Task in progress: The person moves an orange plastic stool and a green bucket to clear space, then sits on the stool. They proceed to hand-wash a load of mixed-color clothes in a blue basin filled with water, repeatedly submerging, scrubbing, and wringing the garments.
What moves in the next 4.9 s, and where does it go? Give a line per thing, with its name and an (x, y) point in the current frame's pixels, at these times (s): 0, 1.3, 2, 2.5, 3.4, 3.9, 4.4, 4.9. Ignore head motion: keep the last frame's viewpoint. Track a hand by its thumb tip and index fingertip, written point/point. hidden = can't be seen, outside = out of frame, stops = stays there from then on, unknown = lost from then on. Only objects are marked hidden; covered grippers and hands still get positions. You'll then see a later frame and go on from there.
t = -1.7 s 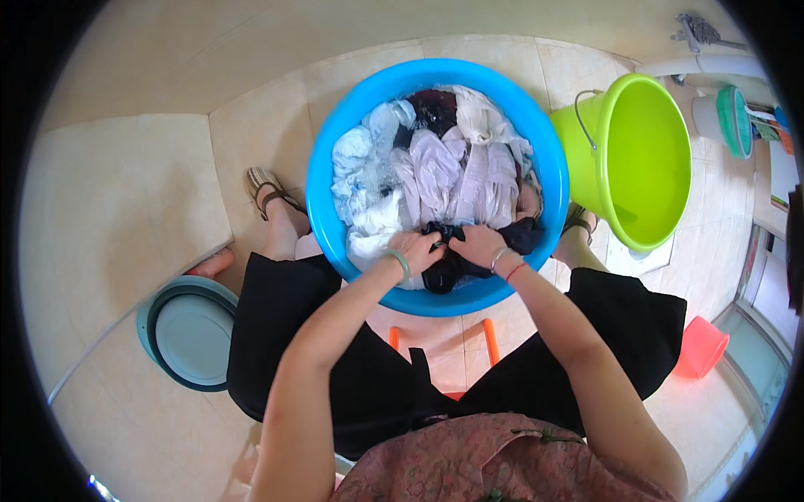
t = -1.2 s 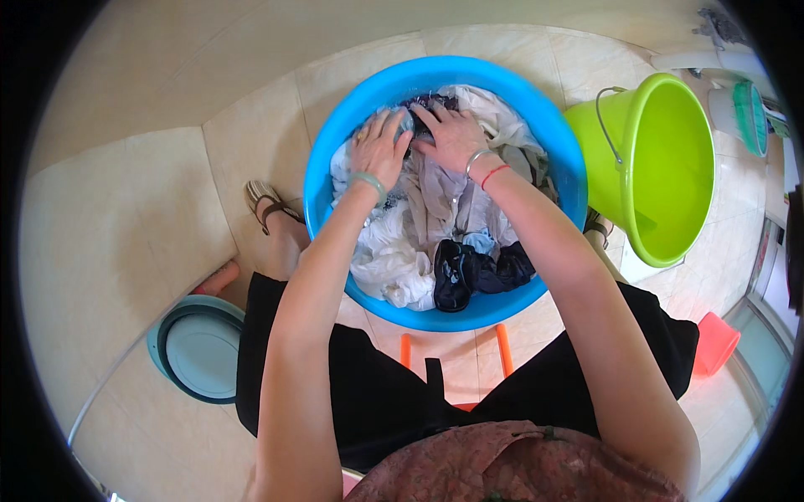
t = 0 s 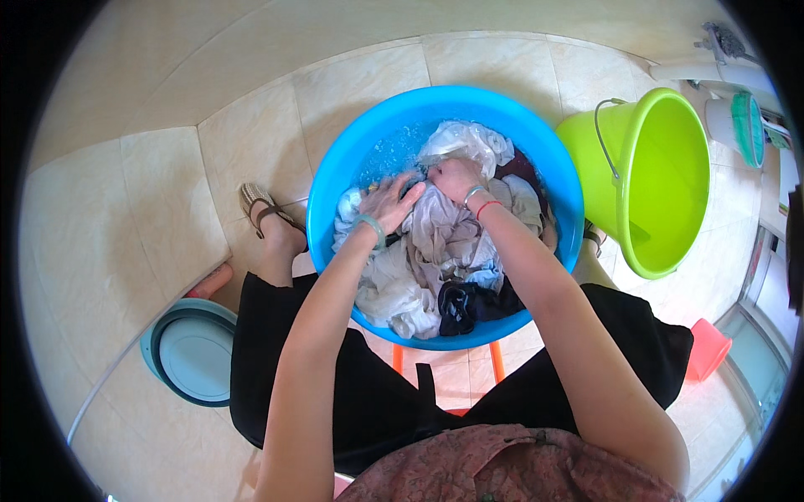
small cream-white garment: (465, 144) (483, 181) (456, 214) (444, 207) (410, 236) (436, 149) (439, 151) (456, 151)
left hand: (425, 192)/(411, 176) (444, 203)/(455, 192) (422, 239)/(401, 221) (418, 218)/(451, 213) (364, 246)/(390, 221) (391, 162)/(394, 149) (428, 160)/(417, 151) (442, 165)/(455, 155)
right hand: (435, 171)/(443, 172) (527, 204)/(515, 201) (497, 214)/(494, 210) (471, 261)/(458, 242) (457, 236)/(451, 245) (499, 139)/(489, 133) (452, 141)/(465, 137) (469, 177)/(485, 180)

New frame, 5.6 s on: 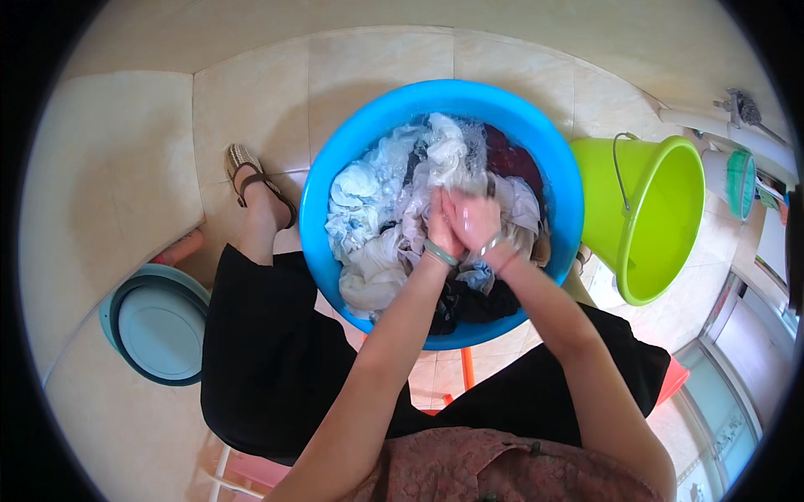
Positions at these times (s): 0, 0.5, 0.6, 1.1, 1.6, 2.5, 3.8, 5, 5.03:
small cream-white garment: (452, 158) (448, 148) (442, 148) (448, 149) (452, 168) (450, 161) (442, 155) (419, 162) (422, 172)
left hand: (432, 187)/(463, 181) (439, 182)/(465, 173) (441, 182)/(463, 173) (435, 182)/(461, 175) (436, 185)/(462, 180) (432, 183)/(458, 179) (427, 176)/(456, 172) (390, 165)/(416, 161) (393, 164)/(420, 161)
right hand: (448, 195)/(457, 201) (452, 152)/(456, 156) (450, 162)/(456, 167) (440, 165)/(447, 167) (446, 211)/(454, 218) (442, 186)/(450, 192) (433, 185)/(444, 190) (439, 184)/(437, 173) (433, 201)/(432, 189)

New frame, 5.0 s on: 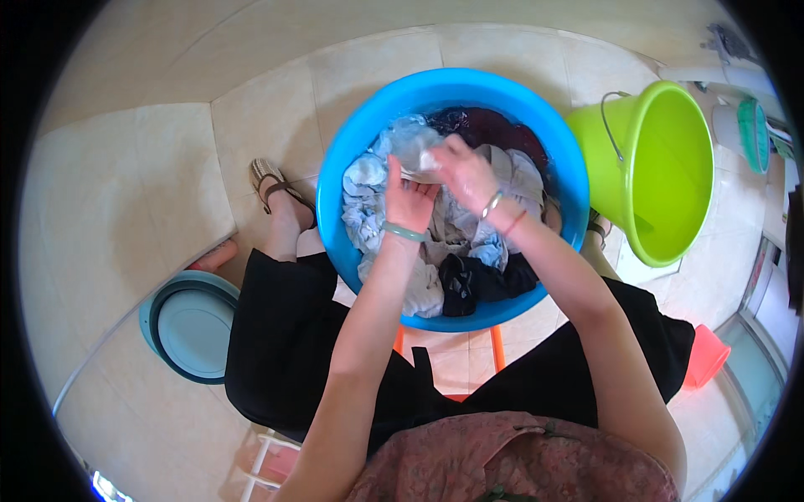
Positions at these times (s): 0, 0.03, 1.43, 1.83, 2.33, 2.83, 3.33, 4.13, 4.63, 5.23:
small cream-white garment: (417, 151) (420, 159) (443, 145) (437, 146) (423, 197) (467, 220) (441, 134) (435, 174) (476, 236) (468, 257)
left hand: (392, 157)/(418, 152) (393, 156)/(419, 151) (412, 146)/(404, 134) (427, 153)/(413, 146) (413, 152)/(431, 162) (426, 205)/(445, 218) (438, 148)/(421, 125) (412, 143)/(437, 145) (457, 198)/(474, 197) (457, 222)/(472, 224)
right hand: (437, 168)/(434, 158) (432, 183)/(430, 172) (465, 141)/(470, 121) (445, 153)/(451, 139) (417, 237)/(419, 226) (419, 234)/(435, 243) (472, 145)/(475, 126) (415, 231)/(418, 217) (464, 181)/(473, 191) (471, 211)/(477, 218)

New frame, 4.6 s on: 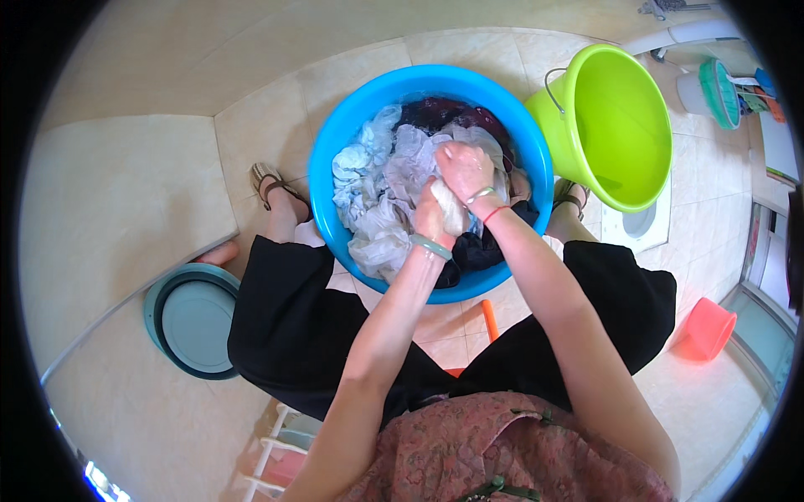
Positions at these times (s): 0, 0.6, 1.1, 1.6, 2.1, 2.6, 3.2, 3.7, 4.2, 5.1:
small cream-white garment: (448, 205) (445, 226) (449, 220) (438, 224) (429, 232) (438, 235) (454, 247) (461, 249) (456, 245) (436, 241)
left hand: (429, 176)/(443, 172) (433, 198)/(445, 197) (411, 203)/(444, 196) (395, 211)/(405, 194) (414, 226)/(399, 199) (407, 205)/(417, 214) (409, 207)/(428, 226) (412, 208)/(427, 232) (412, 220)/(432, 226) (392, 238)/(417, 226)
right hand: (431, 156)/(441, 165) (440, 182)/(448, 190) (475, 176)/(470, 188) (468, 213)/(475, 198) (476, 197)/(466, 203) (445, 221)/(452, 217) (413, 246)/(425, 249) (411, 250)/(421, 253) (411, 244)/(417, 244) (477, 202)/(468, 192)

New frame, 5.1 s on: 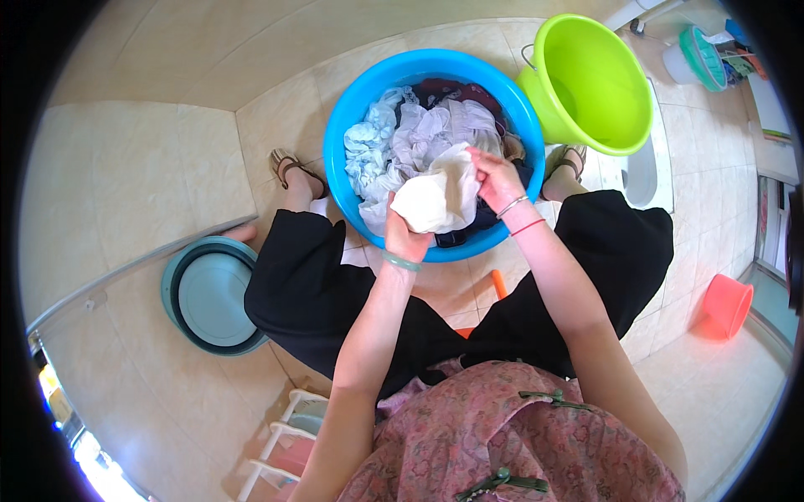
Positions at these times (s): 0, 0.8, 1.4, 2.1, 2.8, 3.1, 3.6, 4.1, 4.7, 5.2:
small cream-white garment: (437, 195) (443, 175) (435, 172) (429, 185) (444, 198) (451, 202) (432, 184) (449, 202) (452, 195) (450, 185)
left hand: (397, 192)/(419, 181) (431, 161)/(434, 156) (393, 150)/(418, 155) (433, 181)/(444, 186) (432, 176)/(447, 183) (426, 178)/(443, 177) (407, 157)/(423, 159) (423, 161)/(445, 179) (427, 175)/(445, 174) (409, 161)/(409, 155)
right hand: (472, 157)/(464, 151) (475, 140)/(462, 131) (441, 165)/(447, 144) (419, 180)/(429, 187) (442, 169)/(450, 180) (442, 167)/(443, 173) (447, 169)/(442, 166) (436, 170)/(445, 174) (458, 156)/(462, 169) (464, 147)/(465, 145)

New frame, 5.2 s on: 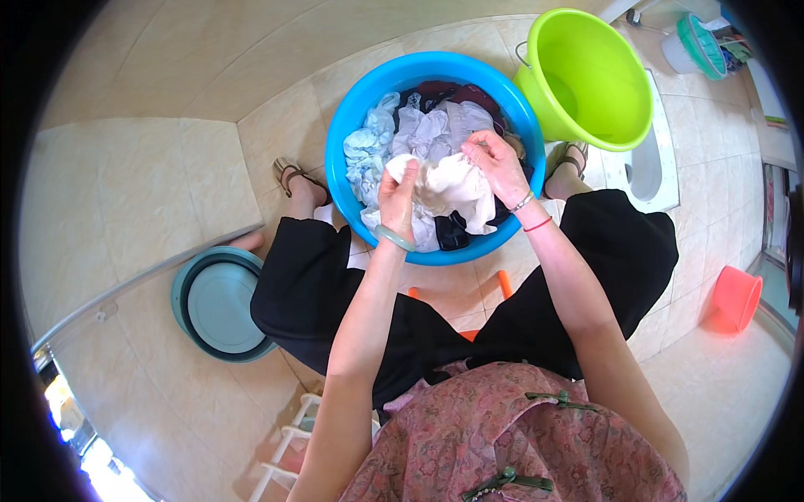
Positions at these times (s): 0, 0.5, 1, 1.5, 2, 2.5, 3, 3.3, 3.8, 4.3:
small cream-white garment: (452, 187) (427, 182) (465, 205) (447, 179) (426, 184) (458, 203) (465, 210) (449, 178) (445, 163) (443, 170)
left hand: (410, 165)/(410, 158) (398, 156)/(419, 157) (410, 171)/(425, 184) (445, 177)/(432, 168) (389, 160)/(398, 160) (424, 162)/(447, 169) (435, 169)/(458, 178) (427, 185)/(424, 175) (415, 167)/(402, 174) (419, 166)/(425, 169)
right hand: (465, 148)/(466, 147) (422, 195)/(424, 190) (407, 195)/(418, 194) (452, 151)/(444, 158) (459, 180)/(460, 168) (435, 164)/(446, 173) (455, 152)/(458, 163) (472, 165)/(466, 143) (479, 142)/(481, 132) (466, 155)/(469, 143)

